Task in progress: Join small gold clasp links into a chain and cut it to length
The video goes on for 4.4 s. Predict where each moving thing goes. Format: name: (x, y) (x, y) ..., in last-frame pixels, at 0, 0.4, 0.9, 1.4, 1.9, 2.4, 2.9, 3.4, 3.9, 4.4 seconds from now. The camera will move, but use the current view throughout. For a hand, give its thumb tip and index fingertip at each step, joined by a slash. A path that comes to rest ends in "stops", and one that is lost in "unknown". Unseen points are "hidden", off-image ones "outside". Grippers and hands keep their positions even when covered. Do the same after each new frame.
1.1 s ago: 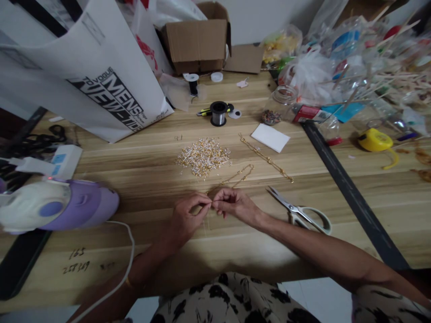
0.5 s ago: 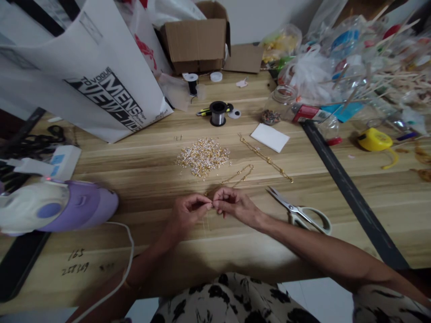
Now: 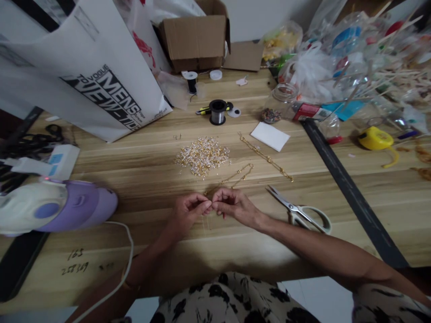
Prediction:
small gold clasp link: (211, 204) (209, 204) (207, 202) (194, 243) (194, 245) (199, 222) (204, 198) (208, 195) (208, 200) (204, 199)
left hand: (212, 203)/(210, 209) (211, 204)/(209, 208) (208, 200)/(207, 205) (206, 201)/(206, 204) (194, 247)/(193, 250) (194, 241)/(192, 250) (206, 198)/(204, 195) (208, 194)/(207, 189) (208, 197)/(205, 195) (204, 194)/(202, 197)
right hand: (212, 205)/(215, 206) (212, 205)/(214, 207) (212, 202)/(212, 205) (213, 201)/(212, 204) (213, 210)/(210, 212) (214, 214)/(213, 209) (212, 213)/(214, 208) (214, 205)/(213, 201) stops

